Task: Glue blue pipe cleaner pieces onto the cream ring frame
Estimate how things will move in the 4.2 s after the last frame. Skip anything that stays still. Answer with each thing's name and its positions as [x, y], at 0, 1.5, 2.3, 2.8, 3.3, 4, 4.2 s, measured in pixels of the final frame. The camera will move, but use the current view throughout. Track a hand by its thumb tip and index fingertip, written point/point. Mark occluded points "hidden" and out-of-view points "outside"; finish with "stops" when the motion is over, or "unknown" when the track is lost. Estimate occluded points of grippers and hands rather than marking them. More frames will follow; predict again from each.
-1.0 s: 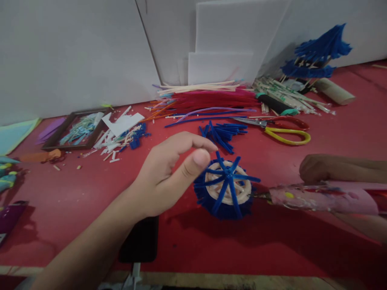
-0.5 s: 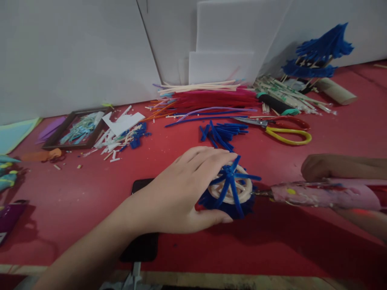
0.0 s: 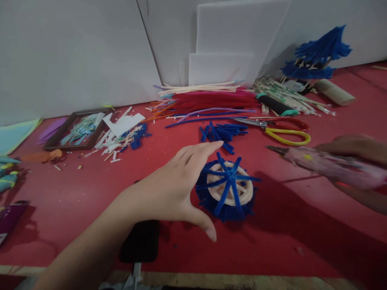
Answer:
pink hot glue gun: [330, 166] [274, 154] stops
blue pipe cleaner piece: hidden hidden [247, 116] [255, 141] [247, 156] [249, 138] [271, 145]
left hand: [228, 241]/[225, 146] [204, 225]/[204, 138] [225, 121]/[224, 134] [220, 136]/[221, 151] [221, 140]/[219, 159] [213, 131]/[217, 144] [212, 131]/[220, 139]
right hand: [316, 176]/[306, 154] [224, 130]/[226, 130] [227, 126]/[225, 115] [225, 154]/[241, 153] [270, 152]/[237, 168] unknown

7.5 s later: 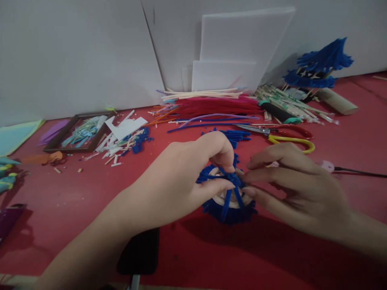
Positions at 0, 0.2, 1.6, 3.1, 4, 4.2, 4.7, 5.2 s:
pink hot glue gun: [278, 166] [278, 166] [278, 166] [278, 166] [297, 178] [313, 162] [312, 178] [309, 205]
cream ring frame with blue spokes: [229, 193] [229, 193] [229, 193] [229, 193] [229, 193] [229, 193] [233, 193] [225, 184]
blue pipe cleaner piece: [242, 185] [241, 185] [244, 203] [244, 203] [244, 203] [244, 203] [250, 198] [239, 191]
left hand: [223, 180]/[228, 170] [221, 179]/[225, 170] [213, 145]/[215, 148] [188, 126]/[190, 136] [151, 128]/[148, 135] [189, 190]/[208, 156] [220, 208]/[219, 161] [205, 200]/[211, 162]
right hand: [247, 183]/[243, 181] [241, 179]/[239, 181] [259, 162]/[258, 157] [289, 163]/[282, 165] [310, 175]/[291, 166] [324, 164]/[307, 153] unknown

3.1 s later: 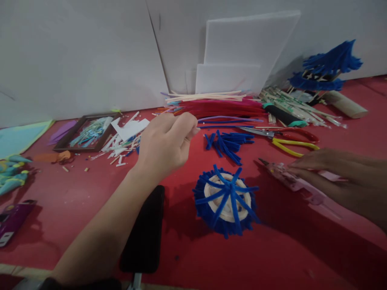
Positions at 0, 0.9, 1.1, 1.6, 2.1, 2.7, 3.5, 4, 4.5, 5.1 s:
pink hot glue gun: [298, 181] [300, 182] [318, 166] [317, 183] [314, 211] [311, 213] [314, 213] [313, 214] [318, 218] [314, 217]
cream ring frame with blue spokes: [226, 199] [226, 199] [226, 199] [234, 195] [227, 186] [227, 185] [227, 185] [225, 184] [223, 183] [220, 181]
blue pipe cleaner piece: [246, 207] [246, 207] [246, 207] [252, 202] [241, 194] [241, 192] [240, 192] [239, 192] [236, 191] [233, 189]
left hand: [191, 128]/[193, 138] [155, 129]/[153, 136] [191, 191]/[211, 158] [222, 210]/[222, 164] [207, 202]/[214, 164] [223, 207]/[211, 171] [221, 201]/[211, 174] [218, 198]/[211, 175] unknown
right hand: [293, 167]/[286, 169] [316, 180]/[296, 170] [331, 168]/[312, 157] unknown

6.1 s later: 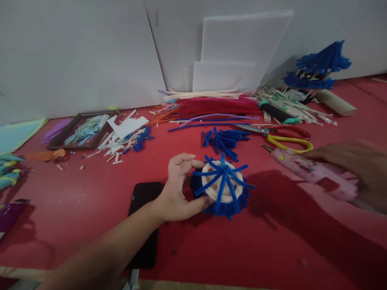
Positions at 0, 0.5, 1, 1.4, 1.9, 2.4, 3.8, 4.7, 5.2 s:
pink hot glue gun: [314, 172] [289, 176] stops
blue pipe cleaner piece: hidden hidden hidden [221, 117] [281, 120] [286, 156] [250, 183] [242, 182] [244, 183]
left hand: [211, 199]/[203, 169] [214, 199]/[207, 169] [197, 203]/[184, 168] [218, 126]/[222, 110] [235, 130]/[234, 139] [227, 144]/[237, 160] [215, 164]/[220, 155] [216, 184]/[224, 161] [216, 184]/[226, 161]
right hand: [315, 173]/[293, 163] [250, 131]/[243, 134] [210, 126]/[216, 129] [222, 115]/[227, 127] [238, 133]/[240, 124] [248, 164]/[259, 173] [277, 198]/[260, 202] [257, 191]/[252, 198] [261, 189]/[255, 196]

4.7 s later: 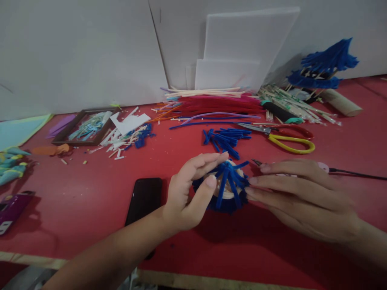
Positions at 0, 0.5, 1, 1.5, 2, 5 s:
pink hot glue gun: [287, 174] [287, 174] [287, 174] [287, 174] [287, 174] [306, 191]
cream ring frame with blue spokes: [225, 184] [225, 184] [225, 184] [225, 184] [226, 184] [220, 168]
left hand: [214, 180]/[223, 157] [214, 180]/[224, 157] [219, 179]/[227, 158] [219, 181]/[230, 161] [220, 181]/[229, 162] [219, 181]/[197, 149]
right hand: [254, 188]/[249, 195] [258, 186]/[251, 193] [254, 188]/[249, 194] [252, 191]/[245, 194] [253, 188]/[250, 196] [284, 184]/[281, 178]

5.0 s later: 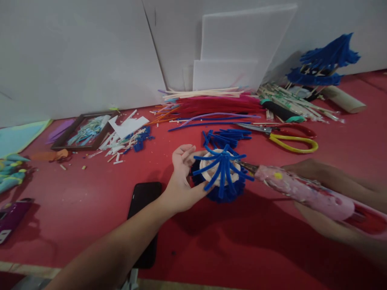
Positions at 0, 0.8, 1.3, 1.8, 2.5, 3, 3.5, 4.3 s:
pink hot glue gun: [311, 195] [306, 198] [311, 194] [322, 201] [309, 203] [308, 205] [331, 167] [304, 186]
left hand: [219, 185]/[196, 152] [220, 184]/[193, 154] [219, 184]/[195, 156] [224, 188]/[198, 151] [220, 181]/[193, 148] [219, 180]/[192, 148] [219, 184]/[194, 147] [190, 162]/[192, 152]
right hand: [288, 187]/[284, 181] [282, 194]/[276, 182] [285, 189]/[283, 183] [298, 198]/[287, 185] [295, 198]/[287, 191] [299, 194]/[294, 193] [328, 176]/[311, 159] [226, 154]/[234, 150]

